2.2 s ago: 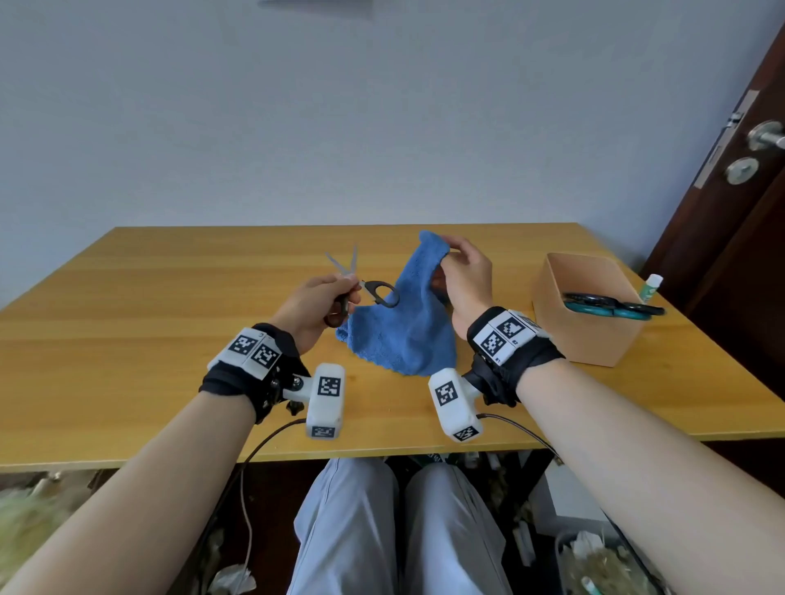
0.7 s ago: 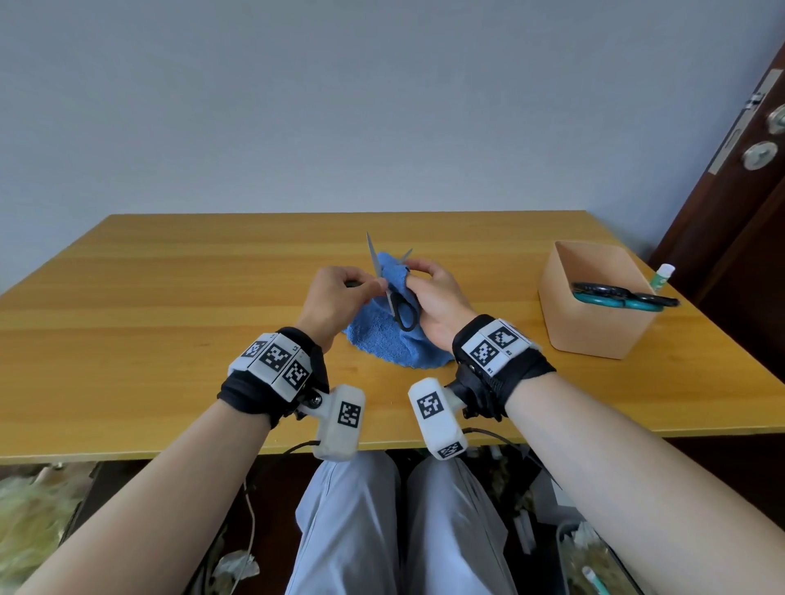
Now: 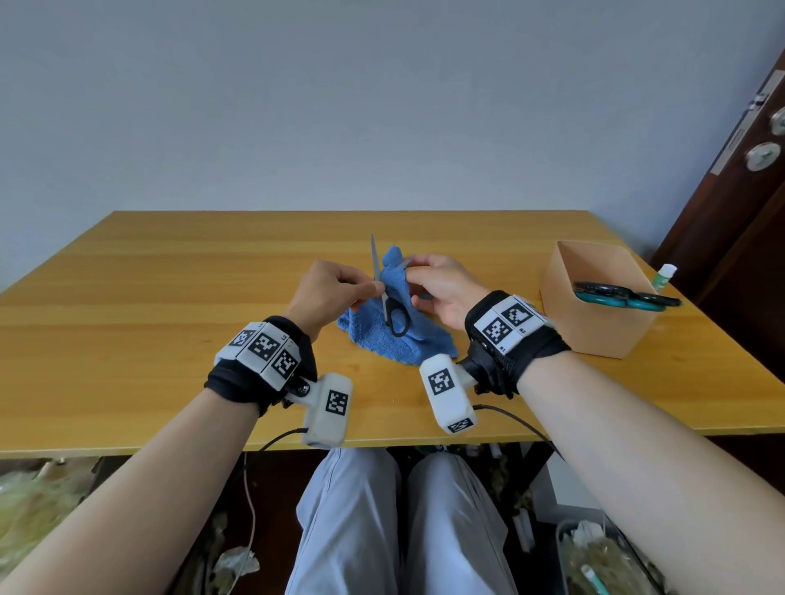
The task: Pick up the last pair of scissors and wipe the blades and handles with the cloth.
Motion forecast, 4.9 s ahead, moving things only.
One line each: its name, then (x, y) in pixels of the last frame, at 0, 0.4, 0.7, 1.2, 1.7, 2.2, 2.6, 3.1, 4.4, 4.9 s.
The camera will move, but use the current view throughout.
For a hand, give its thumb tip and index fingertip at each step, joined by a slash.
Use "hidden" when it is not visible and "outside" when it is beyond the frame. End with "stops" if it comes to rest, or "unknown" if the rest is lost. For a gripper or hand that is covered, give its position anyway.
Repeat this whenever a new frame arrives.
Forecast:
right hand: (402, 278)/(397, 268) (396, 279)/(396, 270) (397, 281)/(395, 265) (397, 282)/(394, 270) (393, 281)/(395, 262) (392, 280)/(397, 261) (392, 282)/(397, 262) (398, 282)/(399, 260) (398, 280)/(406, 259) (397, 276)/(409, 255)

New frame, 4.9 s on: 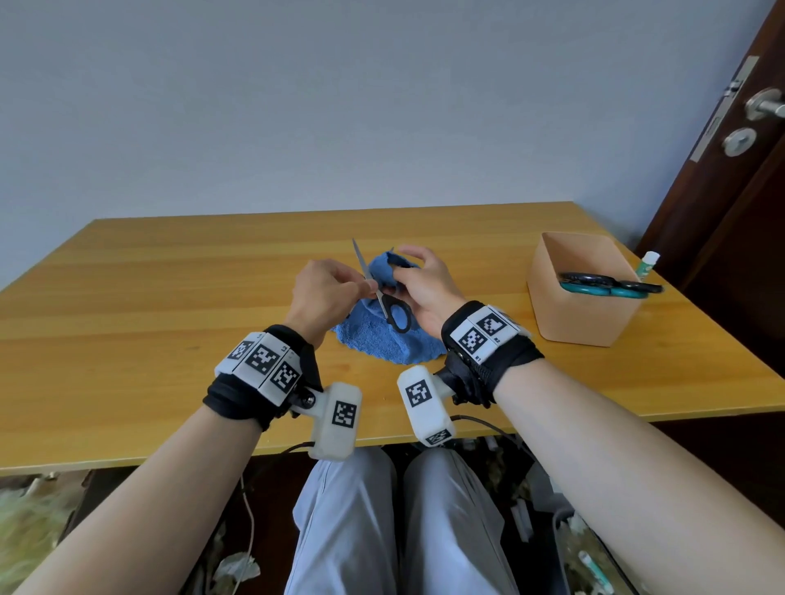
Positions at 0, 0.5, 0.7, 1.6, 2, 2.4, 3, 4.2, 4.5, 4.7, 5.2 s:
blue cloth: (385, 323) (385, 323) (384, 322) (381, 320) (384, 324) (388, 322) (388, 321) (390, 320) (391, 320) (392, 319) (407, 302)
left hand: (377, 281)/(370, 294) (375, 283)/(370, 296) (375, 281)/(370, 293) (369, 269)/(367, 285) (375, 277)/(370, 291) (379, 277)/(374, 292) (384, 268)/(381, 283) (379, 275)/(379, 292) (381, 284)/(377, 300) (382, 282)/(377, 299) (374, 289)/(364, 305)
right hand: (383, 274)/(394, 252) (381, 273)/(393, 254) (384, 270)/(393, 253) (396, 257)/(386, 255) (372, 269)/(389, 264) (379, 261)/(408, 251) (379, 255)/(407, 247) (379, 261)/(405, 249) (387, 259)/(411, 252) (386, 258)/(408, 251) (419, 229)/(433, 234)

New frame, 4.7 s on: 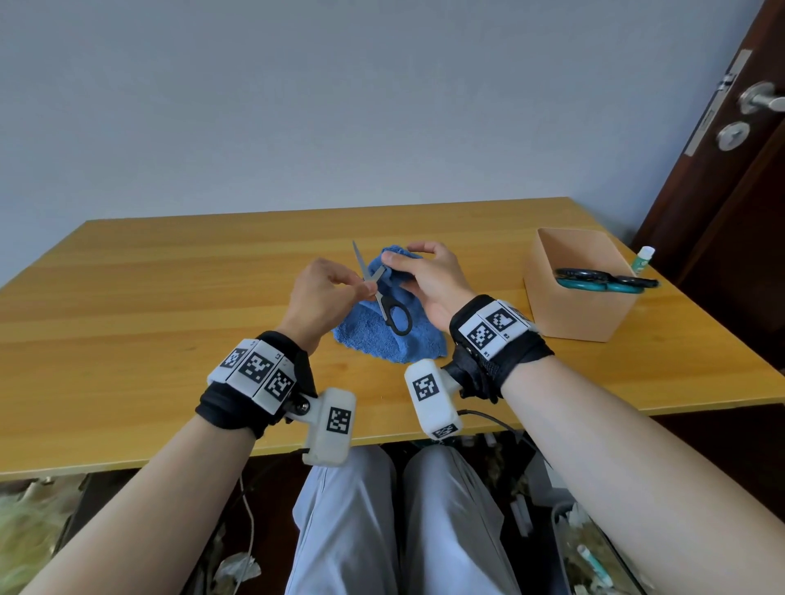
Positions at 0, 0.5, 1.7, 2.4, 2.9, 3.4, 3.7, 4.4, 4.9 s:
black-handled scissors: (375, 290) (362, 293) (355, 302) (358, 304) (360, 302) (358, 299) (356, 301) (357, 303) (346, 295)
blue cloth: (389, 318) (403, 300) (388, 317) stops
left hand: (378, 281)/(372, 298) (369, 288)/(359, 303) (359, 294)/(351, 290) (361, 298)/(355, 295) (364, 296)/(357, 297) (362, 295)/(355, 295) (360, 295)/(354, 296) (359, 298)/(353, 298) (350, 293)/(344, 295)
right hand: (382, 256)/(403, 248) (415, 227)/(429, 232) (370, 293)/(372, 273) (371, 293)/(374, 275) (375, 289)/(377, 273) (373, 286)/(375, 270) (378, 287)/(381, 271) (367, 292)/(369, 277) (384, 270)/(388, 263)

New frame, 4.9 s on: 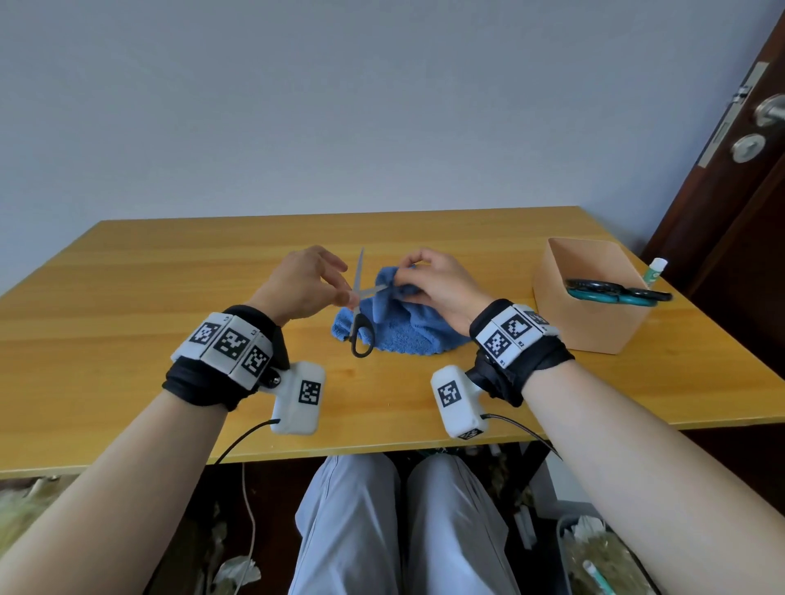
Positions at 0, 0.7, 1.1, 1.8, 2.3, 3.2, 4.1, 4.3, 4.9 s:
black-handled scissors: (356, 302) (348, 302) (348, 305) (362, 296) (366, 301) (378, 308) (356, 283) (349, 289) (358, 298)
left hand: (359, 300)/(353, 301) (351, 298)/(343, 300) (352, 300)/(344, 301) (364, 290)/(363, 296) (371, 296)/(366, 303) (380, 300)/(374, 308) (358, 282)/(352, 287) (351, 288)/(344, 288) (358, 298)/(354, 297)
right hand: (394, 277)/(398, 270) (378, 293)/(376, 280) (378, 291)/(378, 289) (388, 281)/(396, 265) (388, 275)/(401, 270) (399, 264)/(412, 265) (379, 296)/(379, 291) (407, 282)/(406, 277) (415, 303)/(427, 307)

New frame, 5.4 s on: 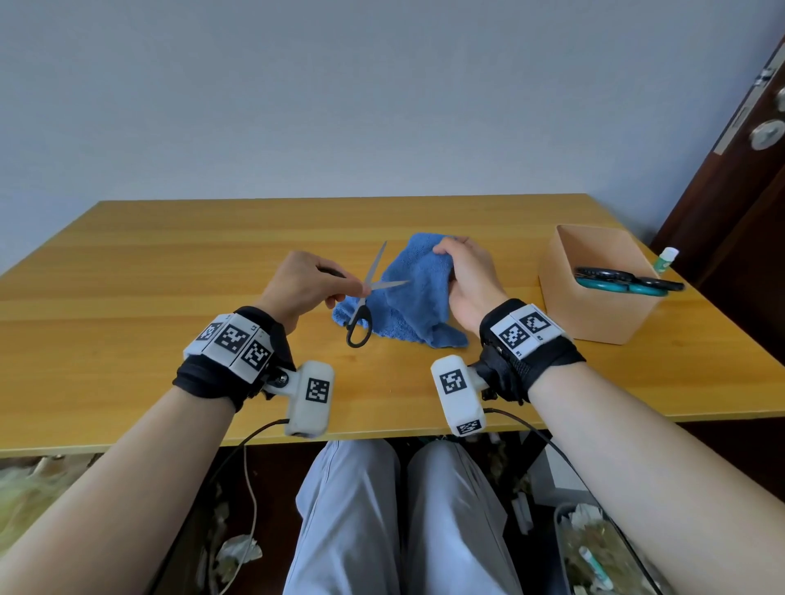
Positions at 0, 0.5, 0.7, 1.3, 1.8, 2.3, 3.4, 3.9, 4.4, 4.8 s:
black-handled scissors: (365, 290) (361, 286) (360, 279) (373, 287) (373, 288) (374, 282) (358, 280) (361, 285) (368, 282) (379, 276)
blue cloth: (412, 294) (406, 301) (404, 305) (400, 312) (399, 313) (397, 306) (408, 294) (395, 322) stops
left hand: (369, 290)/(357, 293) (364, 285)/(351, 280) (363, 278)/(349, 272) (372, 288)/(365, 278) (373, 289)/(362, 269) (373, 284)/(361, 264) (358, 282)/(359, 265) (363, 290)/(357, 283) (372, 284)/(366, 273) (380, 275)/(379, 269)
right hand: (430, 249)/(442, 249) (409, 263)/(425, 264) (404, 268)/(415, 271) (384, 274)/(395, 265) (387, 272)/(398, 268) (389, 263)/(397, 259) (424, 233)/(425, 233) (366, 292)/(367, 285) (368, 283)/(380, 267) (377, 277)/(389, 261)

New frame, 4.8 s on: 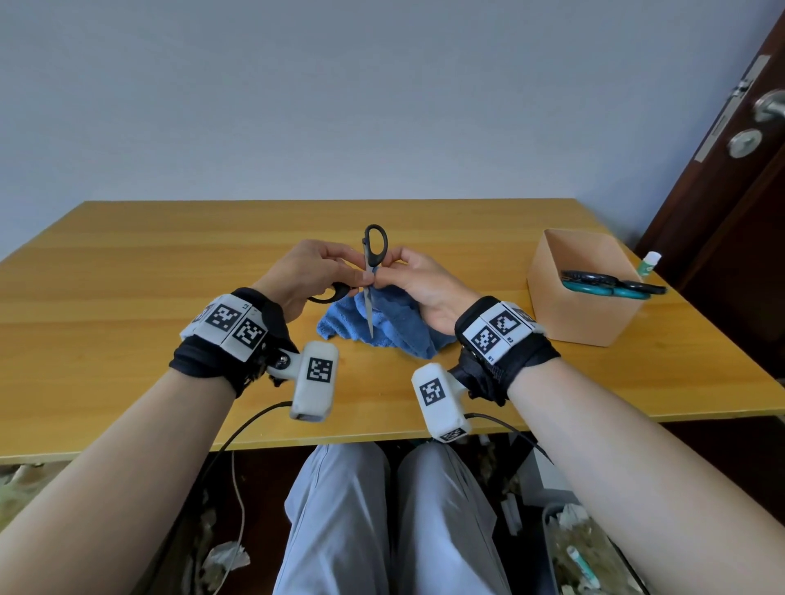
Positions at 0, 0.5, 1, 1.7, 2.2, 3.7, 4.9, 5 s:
black-handled scissors: (369, 278) (368, 272) (369, 274) (367, 274) (368, 274) (361, 271) (347, 271) (348, 272)
left hand: (370, 278)/(369, 272) (368, 273)/(366, 268) (369, 275)/(366, 270) (369, 276)/(368, 271) (369, 276)/(368, 271) (364, 270)/(363, 265) (350, 270)/(348, 264) (353, 270)/(352, 264)
right hand: (367, 280)/(380, 264) (369, 274)/(379, 262) (365, 277)/(378, 268) (369, 279)/(381, 269) (365, 277)/(380, 269) (373, 282)/(378, 263) (386, 273)/(377, 251) (374, 285)/(373, 261)

